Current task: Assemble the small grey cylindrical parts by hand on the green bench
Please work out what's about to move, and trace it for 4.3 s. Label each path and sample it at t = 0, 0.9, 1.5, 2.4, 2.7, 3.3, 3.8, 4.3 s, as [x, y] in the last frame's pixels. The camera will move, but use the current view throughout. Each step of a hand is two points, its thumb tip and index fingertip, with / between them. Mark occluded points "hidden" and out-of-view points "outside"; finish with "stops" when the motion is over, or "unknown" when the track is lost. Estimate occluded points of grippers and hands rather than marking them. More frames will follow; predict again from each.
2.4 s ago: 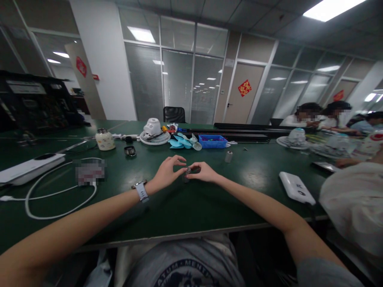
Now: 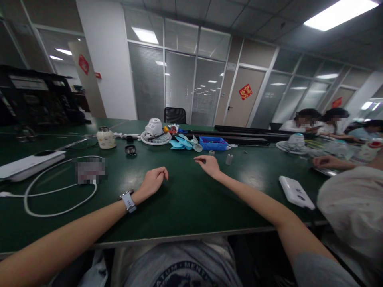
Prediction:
small grey cylindrical part: [229, 159] hidden hidden [185, 179] [184, 179] [191, 176] [224, 158] [223, 159]
left hand: [163, 174]/[166, 179] [163, 174]/[167, 180] [164, 175]/[167, 180] [179, 173]/[179, 165] [183, 171]/[179, 165] [177, 184]/[179, 174] [177, 184]/[179, 173] [171, 168]/[169, 164]
right hand: [197, 160]/[194, 158] [212, 149]/[209, 146] [220, 155]/[221, 148] [176, 187]/[179, 161] [176, 187]/[178, 163] [187, 182]/[189, 158] [220, 159]/[227, 149] [199, 166]/[198, 155]

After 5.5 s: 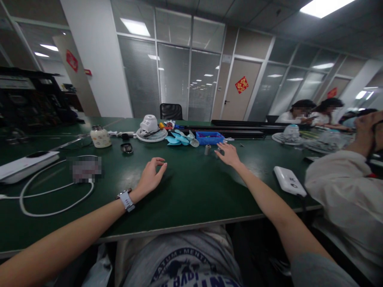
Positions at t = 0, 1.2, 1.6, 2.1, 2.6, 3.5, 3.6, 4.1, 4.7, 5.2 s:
small grey cylindrical part: [207, 150] [207, 150] [207, 150] [209, 149] [179, 175] [177, 173] [177, 173] [178, 173] [199, 150] [205, 150]
left hand: [167, 165]/[164, 161] [167, 165]/[165, 162] [167, 166]/[165, 162] [167, 167]/[166, 164] [174, 169]/[171, 162] [172, 175]/[166, 171] [174, 177]/[168, 173] [174, 178]/[171, 172] [171, 172]/[168, 169] [170, 172]/[169, 169]
right hand: [216, 152]/[217, 145] [218, 151]/[220, 143] [210, 151]/[215, 145] [205, 147]/[210, 147] [176, 176]/[181, 170] [174, 181]/[181, 175] [174, 181]/[182, 175] [174, 180]/[179, 172] [197, 148]/[201, 146] [205, 145]/[210, 142]

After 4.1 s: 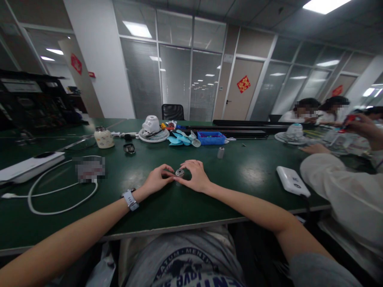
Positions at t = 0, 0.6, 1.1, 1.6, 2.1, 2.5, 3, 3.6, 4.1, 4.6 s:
small grey cylindrical part: [180, 173] [200, 150] [206, 150] [212, 150] stops
small grey cylindrical part: [221, 152] [221, 152] [221, 152] [221, 152] [221, 152] [221, 152] [221, 152] [221, 152] [220, 153] [183, 166]
left hand: [176, 178]/[173, 172] [173, 172]/[170, 169] [172, 172]/[170, 169] [166, 166]/[164, 163] [167, 167]/[165, 163] [167, 168]/[166, 165] [167, 168]/[166, 165] [168, 168]/[166, 165] [168, 169]/[167, 166] [175, 168]/[171, 162]
right hand: [176, 180]/[180, 172] [199, 148]/[202, 146] [207, 145]/[212, 142] [171, 177]/[172, 174] [189, 155]/[189, 155] [215, 141]/[215, 142] [214, 141]/[214, 143] [217, 141]/[218, 143] [218, 151]/[221, 148] [183, 168]/[183, 154]

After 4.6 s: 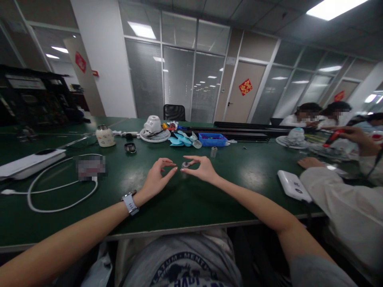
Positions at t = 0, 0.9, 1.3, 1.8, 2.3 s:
small grey cylindrical part: [185, 168] [181, 170] [180, 172] [229, 147] hidden
left hand: [176, 169]/[172, 163] [181, 168]/[176, 160] [176, 171]/[170, 166] [177, 177]/[174, 173] [171, 165]/[167, 162]
right hand: [184, 169]/[184, 156] [177, 179]/[177, 162] [177, 178]/[180, 156] [222, 147]/[231, 138] [225, 149]/[232, 142]

